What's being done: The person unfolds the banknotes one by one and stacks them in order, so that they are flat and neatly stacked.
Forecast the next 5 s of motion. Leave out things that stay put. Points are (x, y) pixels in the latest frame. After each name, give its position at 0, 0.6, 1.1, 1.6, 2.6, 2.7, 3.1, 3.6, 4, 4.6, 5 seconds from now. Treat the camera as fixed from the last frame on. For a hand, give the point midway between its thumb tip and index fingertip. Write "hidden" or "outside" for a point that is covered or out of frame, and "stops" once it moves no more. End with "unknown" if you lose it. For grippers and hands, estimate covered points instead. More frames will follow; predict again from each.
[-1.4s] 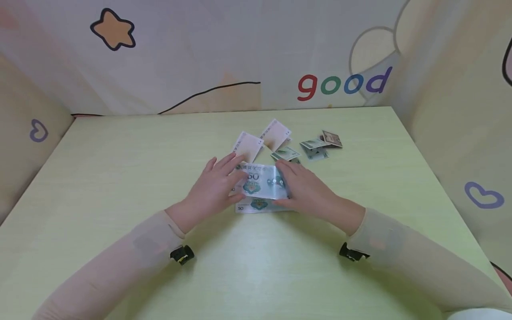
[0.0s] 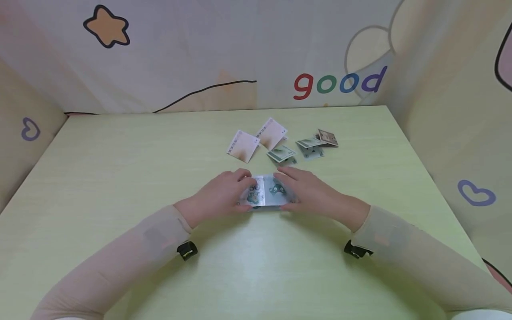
left hand: (257, 194) (257, 200) (264, 214) (265, 219) (266, 224) unknown
right hand: (278, 190) (278, 206) (278, 205) (271, 197) stops

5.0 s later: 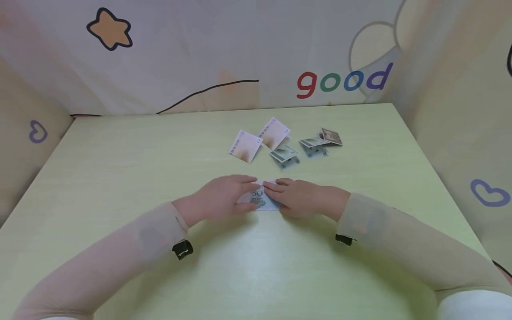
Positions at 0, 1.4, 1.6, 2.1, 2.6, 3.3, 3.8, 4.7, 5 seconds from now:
pink 20 banknote: (246, 146) (246, 146) (251, 145) (251, 143) (248, 142) (235, 145) (241, 155) (259, 167) (258, 173)
left hand: (261, 195) (252, 137) (253, 137) (254, 143) (248, 136) (237, 133) (246, 142) (264, 156) (259, 153)

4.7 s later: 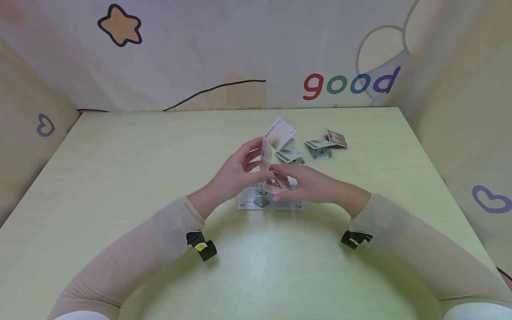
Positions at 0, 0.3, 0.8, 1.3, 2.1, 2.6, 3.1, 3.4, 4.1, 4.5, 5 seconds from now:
pink 20 banknote: (267, 166) (266, 172) (269, 175) (270, 179) (271, 183) (271, 187) (271, 194) stops
left hand: (270, 155) (266, 153) (257, 160) (254, 175) (257, 182) (258, 186) (259, 191) (260, 193) (268, 213) (270, 218) (271, 220)
right hand: (271, 181) (273, 180) (280, 178) (283, 181) (283, 183) (282, 186) (284, 194) (283, 201) (284, 204) (281, 203) (278, 203)

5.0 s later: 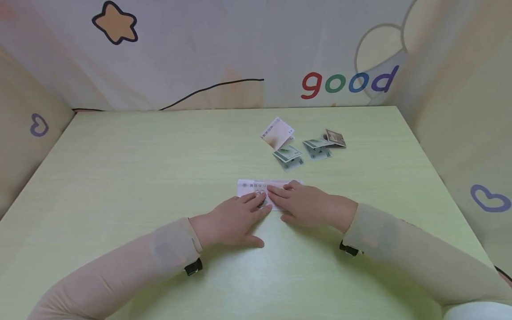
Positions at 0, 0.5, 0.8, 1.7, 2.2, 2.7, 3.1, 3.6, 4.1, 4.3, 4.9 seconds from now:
right hand: (276, 203) (275, 203) (275, 202) (274, 201) (274, 201) (274, 197) (281, 164) (300, 130) (295, 132) (294, 133) (291, 127)

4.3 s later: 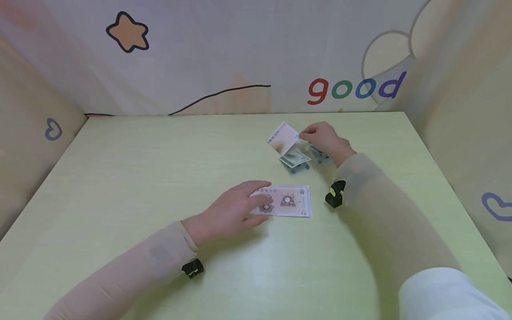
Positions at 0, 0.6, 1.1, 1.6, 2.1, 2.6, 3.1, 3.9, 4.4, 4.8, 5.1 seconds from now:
pink 20 banknote: (283, 139) (280, 131) (272, 144) (270, 153) (268, 164) (273, 173) (275, 179) stops
left hand: (272, 206) (266, 159) (274, 145) (274, 149) (273, 155) (276, 158) (269, 162) (258, 180) (260, 186) stops
right hand: (301, 138) (298, 133) (291, 147) (284, 159) (282, 171) (281, 183) (290, 183) stops

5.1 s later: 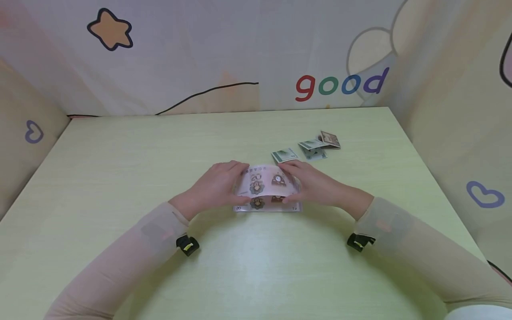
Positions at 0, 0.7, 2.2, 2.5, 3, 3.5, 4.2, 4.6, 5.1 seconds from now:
pink 20 banknote: (266, 180) (268, 194) stops
left hand: (253, 181) (255, 195) (266, 216) (268, 219) (267, 219) (266, 220) (267, 224) stops
right hand: (281, 181) (284, 193) (275, 201) (275, 199) (273, 201) stops

